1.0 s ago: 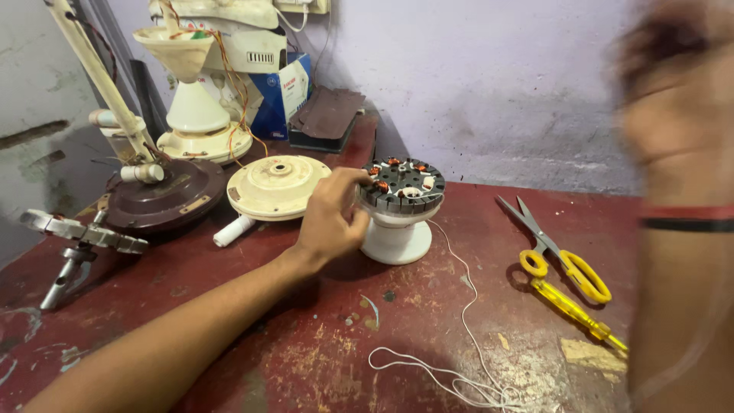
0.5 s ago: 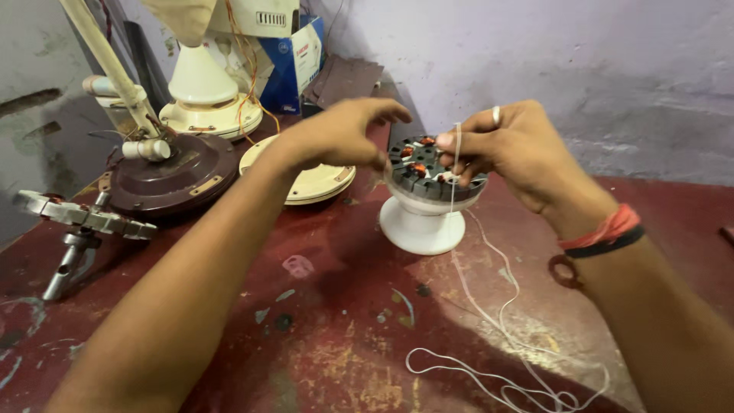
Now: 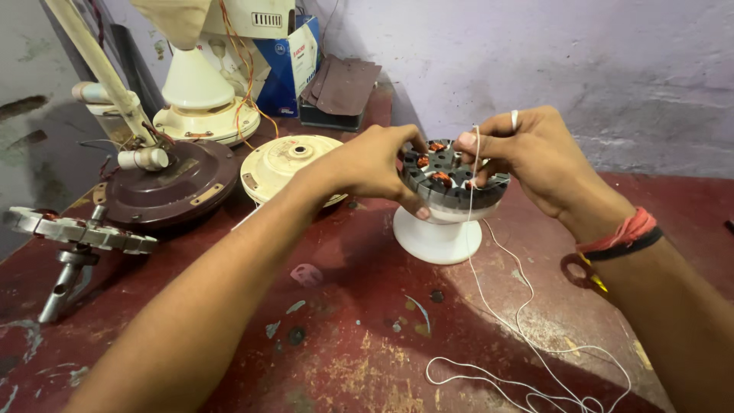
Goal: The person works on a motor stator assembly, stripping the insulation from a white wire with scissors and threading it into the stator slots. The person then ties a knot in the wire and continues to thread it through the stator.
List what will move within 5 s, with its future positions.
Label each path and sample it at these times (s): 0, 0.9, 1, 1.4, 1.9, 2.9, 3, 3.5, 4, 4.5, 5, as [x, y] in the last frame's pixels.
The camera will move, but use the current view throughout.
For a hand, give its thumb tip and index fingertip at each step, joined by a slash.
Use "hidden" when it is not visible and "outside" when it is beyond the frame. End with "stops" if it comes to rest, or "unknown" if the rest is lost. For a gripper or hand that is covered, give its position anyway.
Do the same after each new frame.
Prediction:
left hand: [419, 217]/[420, 153] [437, 196]/[420, 194] [435, 190]/[424, 191] [434, 177]/[422, 186] [471, 205]/[437, 193] [454, 192]/[436, 188] [449, 195]/[430, 194] [465, 205]/[467, 212] [454, 209]/[476, 187] [444, 208]/[441, 191] [446, 206]/[457, 198]
right hand: [468, 139]/[462, 145] [475, 172]/[479, 184] [472, 172]/[477, 182] [466, 171]/[470, 177] [465, 187]/[461, 174] [481, 178]/[486, 174] [489, 172]/[492, 170] [516, 213]/[525, 214] [501, 218]/[511, 220] [499, 216]/[506, 221] [499, 213]/[495, 221]

